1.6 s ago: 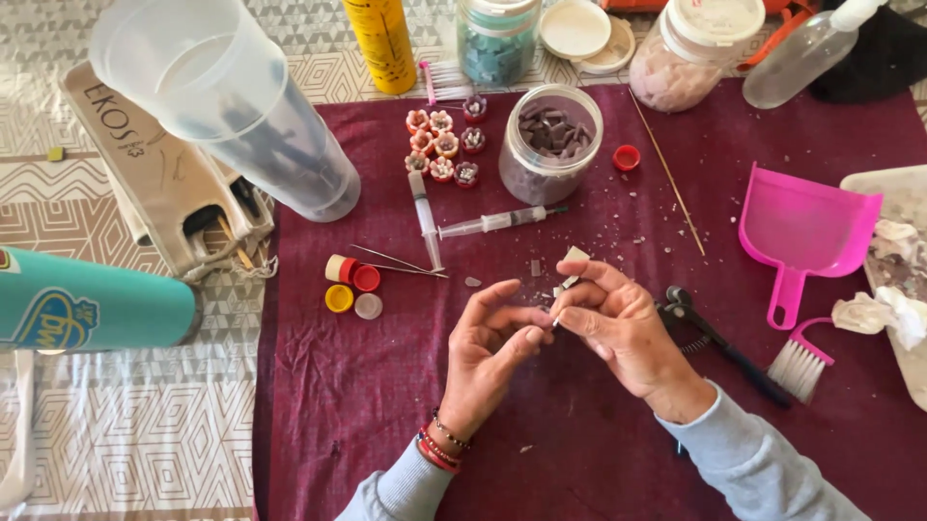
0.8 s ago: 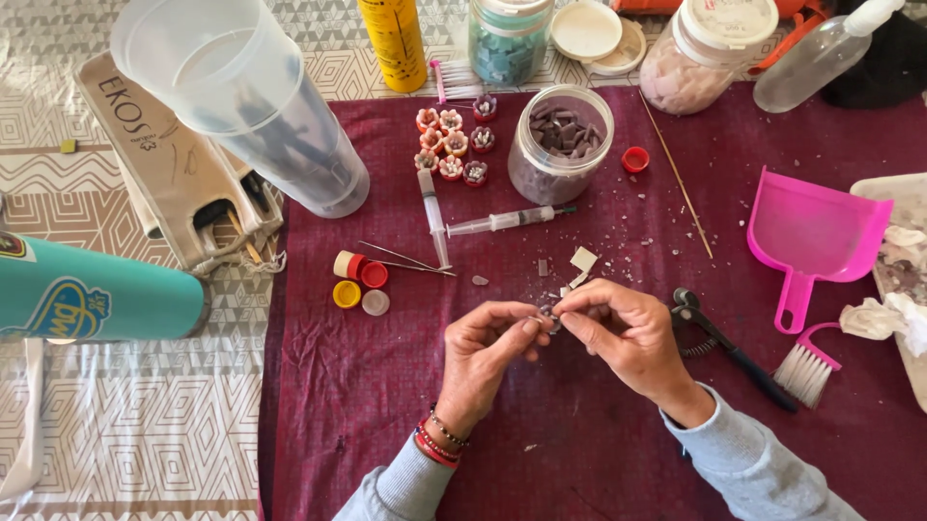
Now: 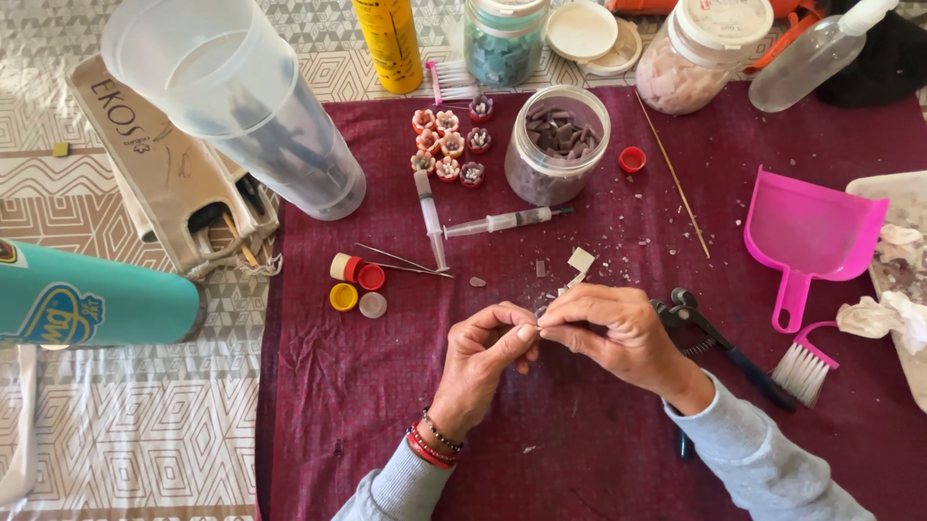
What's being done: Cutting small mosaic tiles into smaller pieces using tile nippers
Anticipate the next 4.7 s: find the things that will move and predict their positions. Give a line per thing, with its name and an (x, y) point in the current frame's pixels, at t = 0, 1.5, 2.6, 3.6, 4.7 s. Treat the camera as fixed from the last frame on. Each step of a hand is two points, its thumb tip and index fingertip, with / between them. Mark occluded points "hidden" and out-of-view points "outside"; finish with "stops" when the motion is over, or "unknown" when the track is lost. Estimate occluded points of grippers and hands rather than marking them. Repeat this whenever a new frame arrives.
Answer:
wooden skewer: (674, 175) (674, 175) (674, 175) (675, 175) (715, 328)
left hand: (531, 329)/(533, 332) (548, 339)/(508, 261) (548, 338)/(509, 262) (552, 340)/(510, 263) (529, 321)/(477, 315)
right hand: (541, 330)/(539, 330) (560, 314)/(550, 315) (584, 319)/(562, 326) (692, 238)/(686, 225) (784, 360)/(813, 351)

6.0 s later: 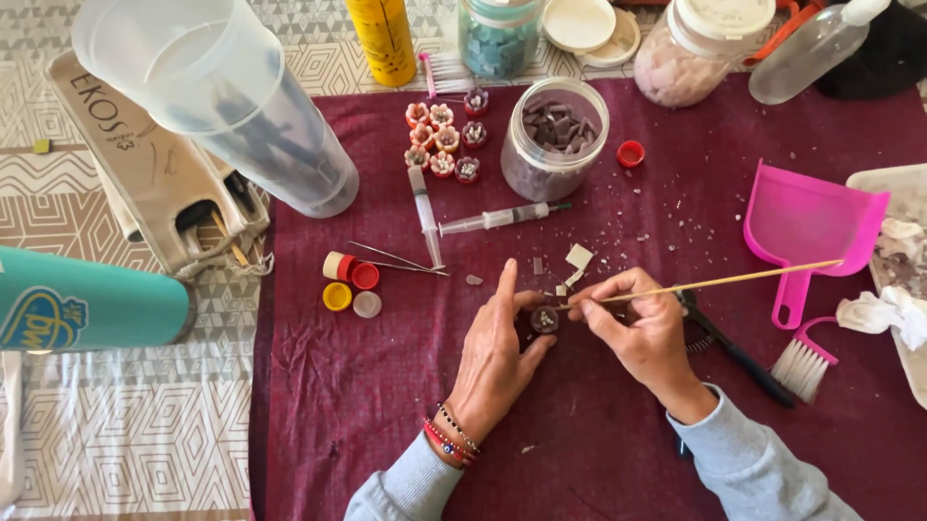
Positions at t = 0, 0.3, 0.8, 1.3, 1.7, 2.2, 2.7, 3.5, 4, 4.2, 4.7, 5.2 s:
wooden skewer: (700, 285) (698, 288) (699, 288) (703, 289) (694, 293) (698, 294) (700, 304) (718, 300) (726, 302) (755, 174) (647, 229) (647, 229)
small white tile strip: (574, 276) (574, 276) (574, 276) (574, 276) (574, 276) (574, 276) (574, 276) (574, 276) (574, 276) (574, 276) (576, 264) (578, 249)
left hand: (550, 341)/(510, 261) (549, 340)/(513, 263) (548, 340)/(515, 263) (548, 341)/(515, 264) (547, 340)/(515, 265) (548, 340)/(517, 266) (548, 340)/(517, 265) (548, 340)/(517, 267) (546, 340)/(516, 266) (539, 337)/(509, 263) (581, 282)/(560, 278) (576, 255)/(567, 247)
right hand: (579, 302)/(592, 301) (576, 305)/(585, 301) (574, 306)/(581, 302) (582, 306)/(586, 304) (575, 315)/(577, 313) (577, 314)/(580, 313) (573, 318)/(575, 315) (592, 313)/(592, 316) (601, 299)/(598, 296) (678, 254)/(696, 223) (661, 349)/(737, 286) (680, 412)/(747, 340)

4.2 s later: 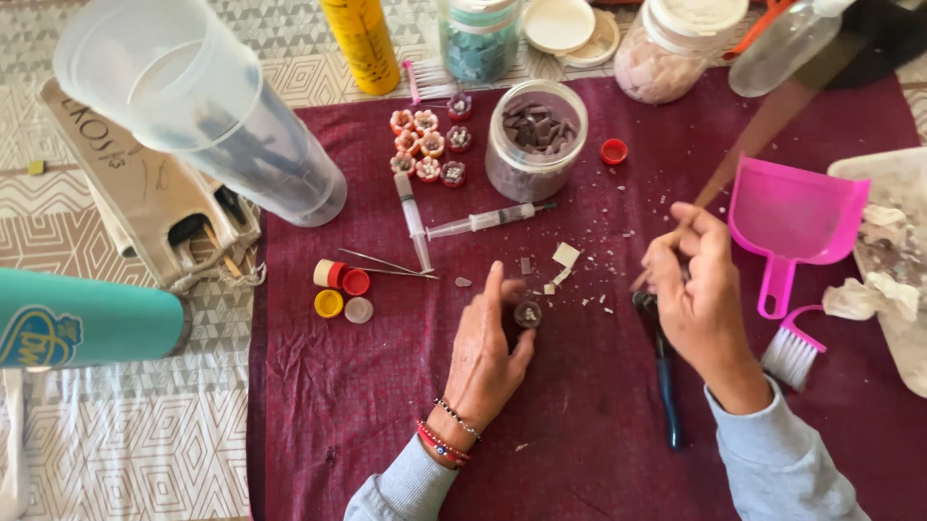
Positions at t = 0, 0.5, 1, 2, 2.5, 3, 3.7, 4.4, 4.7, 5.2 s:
wooden skewer: (729, 166) (628, 222) stops
blue-handled tile nippers: (666, 347) (666, 347) (666, 347) (578, 328) (565, 355) (561, 356) (545, 345) (530, 350) (549, 330) (556, 321)
small white tile strip: (561, 275) (559, 260) (558, 245) (497, 283) (502, 310) (499, 308) hidden hidden hidden (484, 307)
left hand: (529, 335)/(495, 263) (568, 279)/(548, 275) (560, 253)/(551, 245) (490, 288)/(489, 282) (500, 317)/(500, 316) (499, 317)/(500, 311) (452, 259)/(498, 228) (451, 261)/(506, 262) (493, 273)/(510, 260) (471, 263)/(480, 248)
right hand: (658, 248)/(676, 217) (648, 343)/(721, 277) (672, 403)/(735, 330) (604, 378)/(569, 371) (601, 409)/(558, 396) (593, 397)/(559, 400) (568, 397)/(539, 387) (540, 412)/(529, 394) (557, 388)/(545, 373) (561, 377)/(550, 365)

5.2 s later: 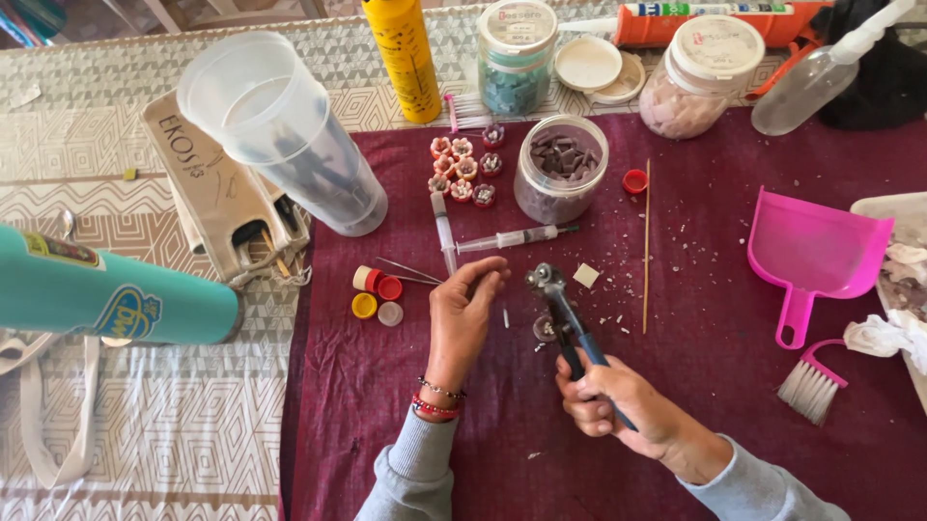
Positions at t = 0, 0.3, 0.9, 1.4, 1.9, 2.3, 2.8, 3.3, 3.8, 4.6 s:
blue-handled tile nippers: (572, 331) (593, 314) (596, 321) (577, 343) (577, 343) (579, 340) (577, 345) (595, 319) (587, 330) (577, 342)
small white tile strip: (505, 317) (511, 307) (524, 284) (535, 296) (533, 297) (535, 295) (530, 295) (531, 288) (535, 289) (545, 291)
left hand: (496, 275)/(505, 263) (508, 308)/(487, 315) (523, 292)/(525, 293) (537, 300)/(536, 302) (531, 299)/(533, 296) (530, 297)/(532, 296) (527, 295)/(529, 295) (526, 292)/(540, 282) (530, 291)/(526, 283) (541, 294)/(537, 294)
right hand: (576, 388)/(566, 376) (616, 372)/(584, 364) (611, 381)/(579, 368) (592, 407)/(567, 390) (589, 400)/(580, 393) (588, 400)/(566, 389) (585, 403)/(570, 389) (608, 379)/(585, 367) (606, 398)/(574, 378) (594, 422)/(560, 393)

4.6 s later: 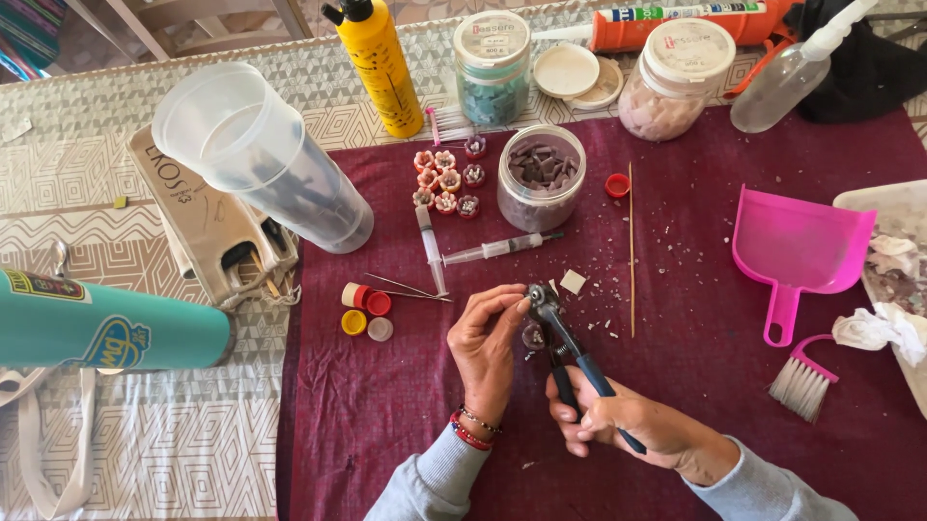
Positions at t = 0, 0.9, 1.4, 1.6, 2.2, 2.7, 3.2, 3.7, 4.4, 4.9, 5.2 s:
blue-handled tile nippers: (565, 347) (566, 346) (566, 344) (569, 342) (627, 289) (633, 286) (619, 295) (586, 325) (591, 333) stops
small white tile sliver: (553, 287) (553, 287) (553, 287) (553, 287) (553, 287) (551, 280) (550, 274) (539, 287) stops
left hand: (526, 301)/(522, 301) (527, 300)/(525, 302) (527, 301)/(525, 303) (525, 300)/(524, 300) (498, 313)/(498, 312) (557, 293)/(545, 285) (557, 283)/(547, 269) (544, 294)/(539, 272) (530, 291)/(536, 284) (536, 289)/(538, 281) (539, 292)/(539, 284)
right hand: (584, 427)/(551, 399) (589, 415)/(565, 398) (591, 405)/(577, 393) (598, 401)/(579, 392) (638, 357)/(608, 332) (630, 356)/(607, 324) (619, 368)/(595, 341) (607, 392)/(582, 373) (616, 395)/(586, 376) (615, 399)/(580, 379) (611, 405)/(569, 377)

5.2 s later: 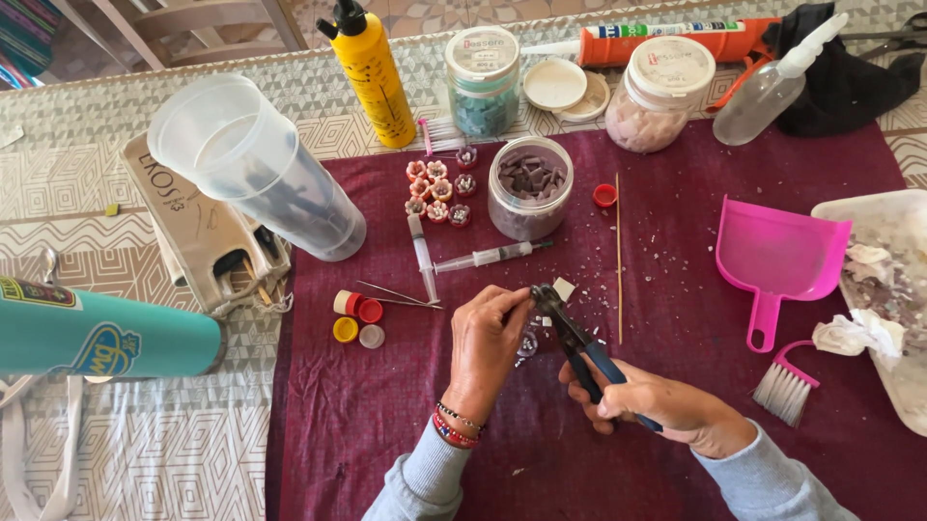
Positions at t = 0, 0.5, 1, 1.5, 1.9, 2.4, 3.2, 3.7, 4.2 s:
blue-handled tile nippers: (577, 342) (578, 339) (584, 333) (606, 306) (615, 296) (629, 293) stops
small white tile sliver: (532, 292) (530, 293) (529, 293) (527, 294) (530, 296) (515, 304) (526, 326) (544, 320) (536, 332)
left hand: (531, 300)/(531, 291) (530, 300)/(531, 294) (525, 296)/(524, 277) (525, 296)/(531, 286) (527, 295)/(532, 287) (513, 303)/(514, 301) (528, 336)/(508, 316) (546, 377)/(494, 291) (543, 365)/(504, 295)
right hand: (602, 411)/(561, 383) (602, 397)/(582, 381) (604, 392)/(590, 378) (615, 366)/(626, 330) (620, 357)/(639, 309) (611, 340)/(652, 274) (533, 327)/(528, 328) (551, 315)/(548, 322) (541, 327)/(539, 325)

